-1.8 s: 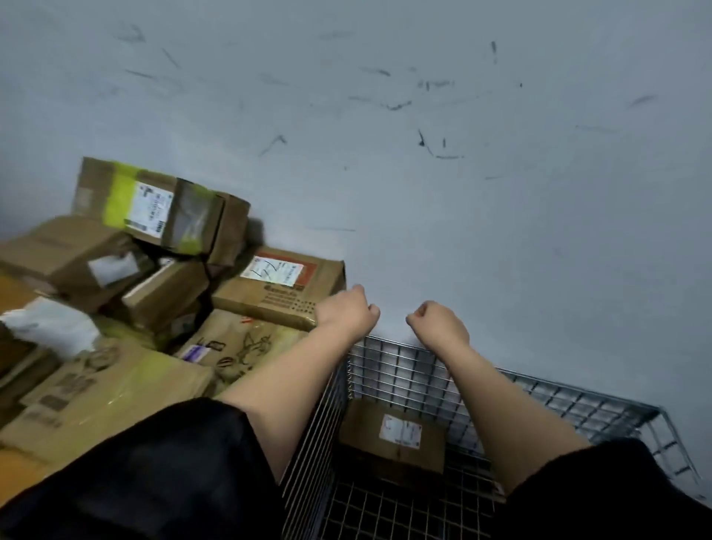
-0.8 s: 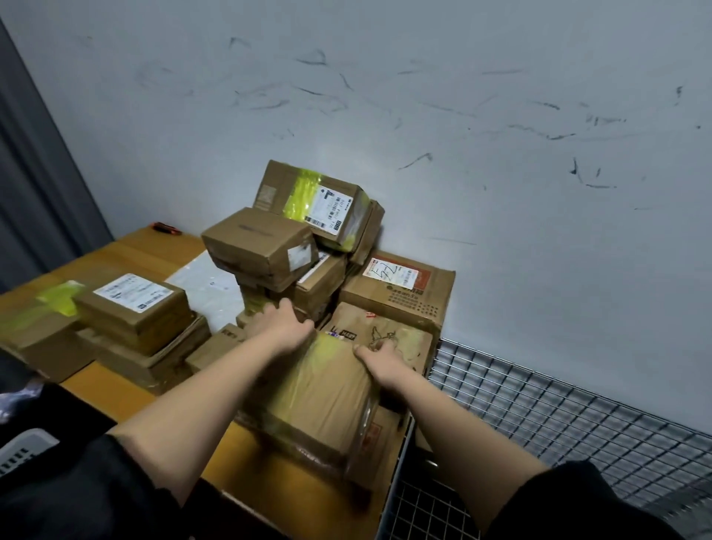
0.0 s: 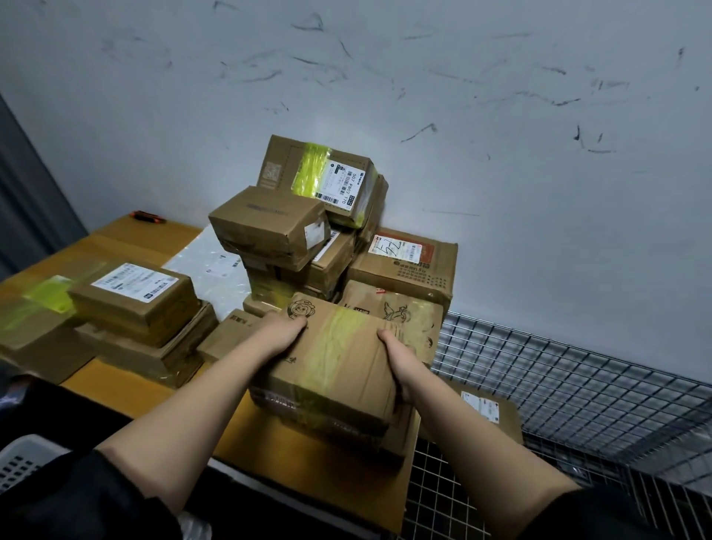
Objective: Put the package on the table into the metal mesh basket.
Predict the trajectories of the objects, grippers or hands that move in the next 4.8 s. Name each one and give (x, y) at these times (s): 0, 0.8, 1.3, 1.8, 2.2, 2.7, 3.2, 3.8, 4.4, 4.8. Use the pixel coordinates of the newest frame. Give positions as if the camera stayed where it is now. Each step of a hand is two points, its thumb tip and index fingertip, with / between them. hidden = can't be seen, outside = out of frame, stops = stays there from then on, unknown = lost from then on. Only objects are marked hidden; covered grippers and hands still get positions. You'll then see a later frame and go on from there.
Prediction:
cardboard box with round face logo and yellowish tape: (330, 365) (518, 320) (661, 374) (579, 403) (502, 431) (463, 451) (444, 453) (439, 455) (449, 450) (449, 450)
left hand: (306, 315)/(278, 318) (473, 275)/(457, 259) (582, 340)/(555, 338) (535, 405)/(506, 395) (470, 436)/(453, 433) (442, 457)/(423, 461) (430, 465)/(414, 462) (430, 465)/(431, 470) (465, 436)/(453, 440) (521, 348)/(503, 343)
right hand: (374, 323)/(389, 345) (562, 288)/(547, 314) (683, 356)/(661, 374) (593, 408)/(600, 421) (521, 442)/(529, 450) (480, 462)/(490, 467) (462, 466)/(472, 463) (457, 471)/(471, 467) (497, 438)/(496, 446) (549, 348)/(549, 354)

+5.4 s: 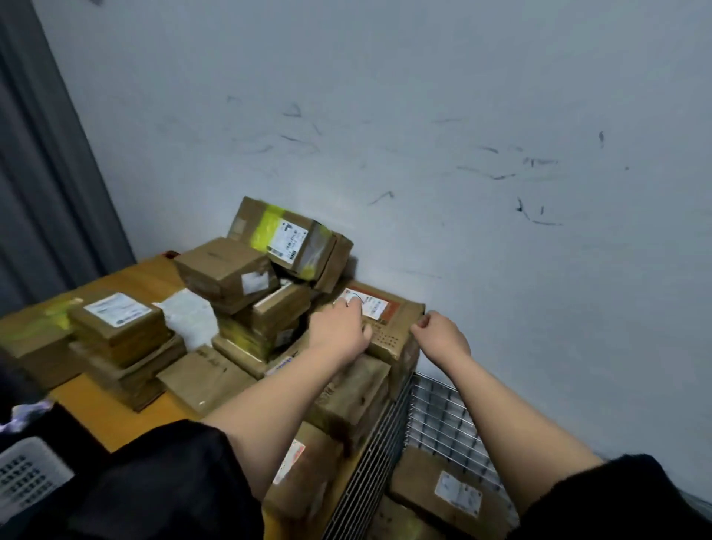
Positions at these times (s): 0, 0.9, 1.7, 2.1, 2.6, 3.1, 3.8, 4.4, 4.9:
small box with bright yellow tape and white label: (280, 237) (280, 237) (280, 237) (287, 240) (289, 231) (294, 199) (422, 215) (496, 351) (501, 437)
left hand: (368, 318)/(356, 303) (252, 243)/(251, 245) (235, 219)/(224, 205) (243, 197)/(229, 198) (251, 193)/(250, 205) (248, 164)/(251, 176) (352, 187)/(355, 191) (439, 324)/(437, 313) (450, 396)/(443, 383)
right hand: (414, 324)/(417, 325) (315, 285)/(322, 290) (304, 248)/(327, 259) (303, 218)/(329, 238) (293, 197)/(315, 217) (294, 163)/(325, 183) (479, 207)/(473, 216) (564, 357)/(561, 371) (557, 459)/(545, 466)

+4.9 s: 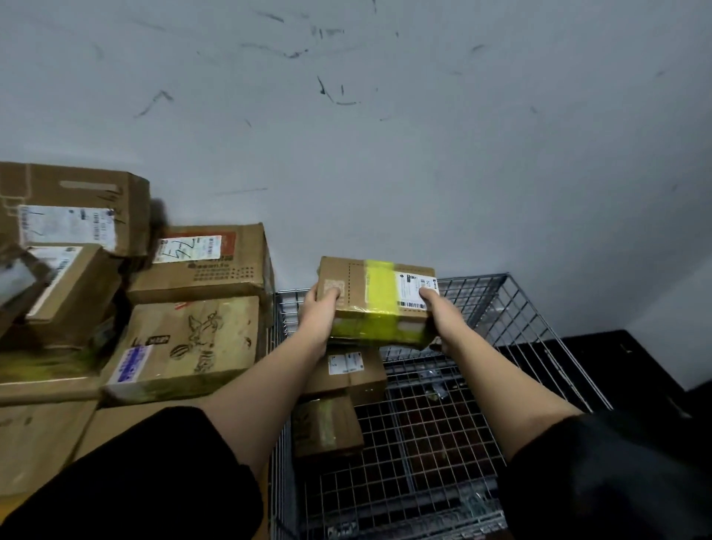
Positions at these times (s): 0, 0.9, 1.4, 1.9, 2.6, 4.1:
small box with bright yellow tape and white label: (377, 301) (402, 336) (348, 349) (327, 346) (321, 352) (323, 357)
left hand: (336, 289)/(323, 283) (376, 341)/(358, 349) (330, 357)/(312, 371) (309, 353)/(300, 360) (306, 358)/(300, 364) (334, 280)/(309, 273)
right hand: (421, 292)/(413, 302) (423, 328)/(430, 336) (368, 345)/(378, 347) (344, 344)/(355, 343) (340, 348)/(348, 347) (386, 257)/(383, 256)

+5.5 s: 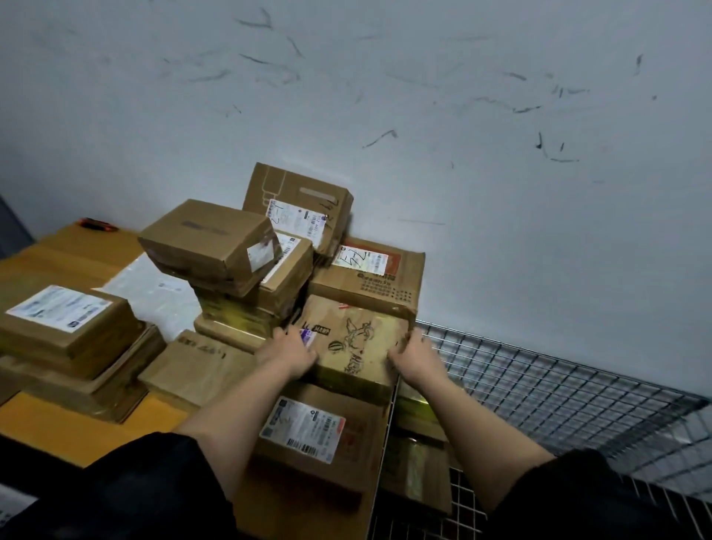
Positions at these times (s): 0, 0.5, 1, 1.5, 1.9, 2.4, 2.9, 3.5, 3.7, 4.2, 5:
cardboard box with cartoon drawing and purple sticker: (350, 343) (350, 347) (375, 350) (469, 357) (553, 383) (603, 437) (569, 466) (525, 488) (507, 495) (488, 498) (488, 495)
left hand: (317, 346)/(296, 331) (320, 346)/(295, 331) (352, 353)/(322, 331) (433, 350)/(391, 324) (524, 380)/(484, 362) (612, 456)/(564, 436) (554, 474)/(529, 461) (500, 488)/(486, 476) (486, 494)/(470, 481) (479, 505)/(456, 490) (471, 521)/(459, 479)
right hand: (388, 348)/(406, 336) (375, 358)/(398, 356) (407, 364)/(427, 360) (522, 370)/(541, 370) (639, 410)/(661, 414) (697, 453)/outside (643, 479)/(654, 484) (565, 494)/(578, 495) (543, 502)/(553, 504) (516, 503)/(526, 502) (498, 508)/(530, 494)

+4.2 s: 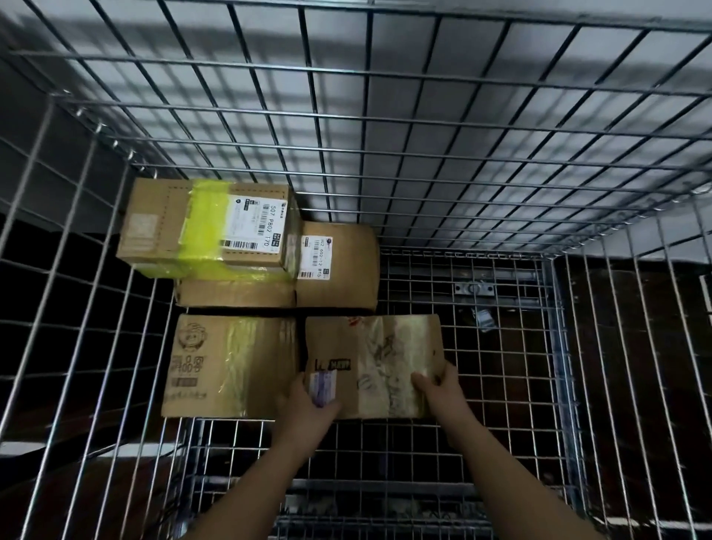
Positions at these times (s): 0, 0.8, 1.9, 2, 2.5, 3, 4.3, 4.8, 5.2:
cardboard box with cartoon drawing and purple sticker: (375, 366) (370, 369) (366, 381) stops
left hand: (343, 401)/(314, 376) (334, 421)/(316, 361) unknown
right hand: (414, 374)/(435, 359) (384, 387)/(441, 349) unknown

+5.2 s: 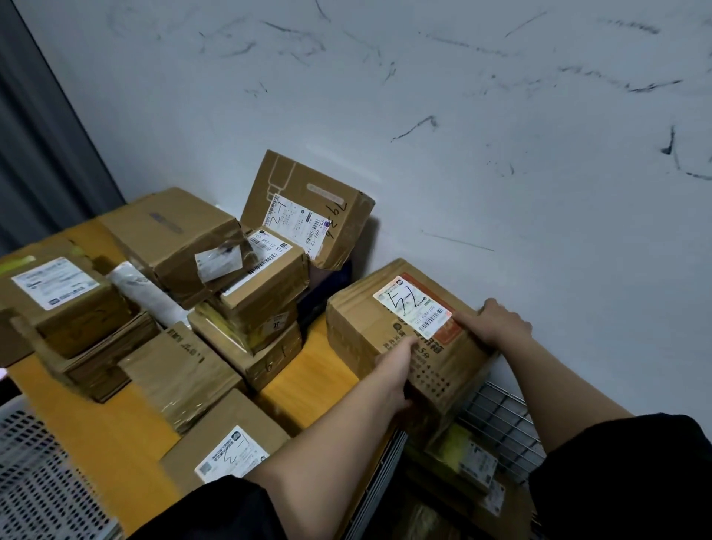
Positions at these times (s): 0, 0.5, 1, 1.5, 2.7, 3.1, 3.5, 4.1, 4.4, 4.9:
large cardboard box with red-edged label marked 5-2: (412, 337) (429, 362) (496, 418) outside outside outside outside outside outside outside
left hand: (420, 342)/(423, 354) (399, 367)/(380, 374) (470, 438)/(423, 411) outside outside outside outside outside outside outside
right hand: (450, 310)/(482, 309) (458, 348)/(467, 366) (554, 428)/(556, 444) outside outside outside outside outside outside outside

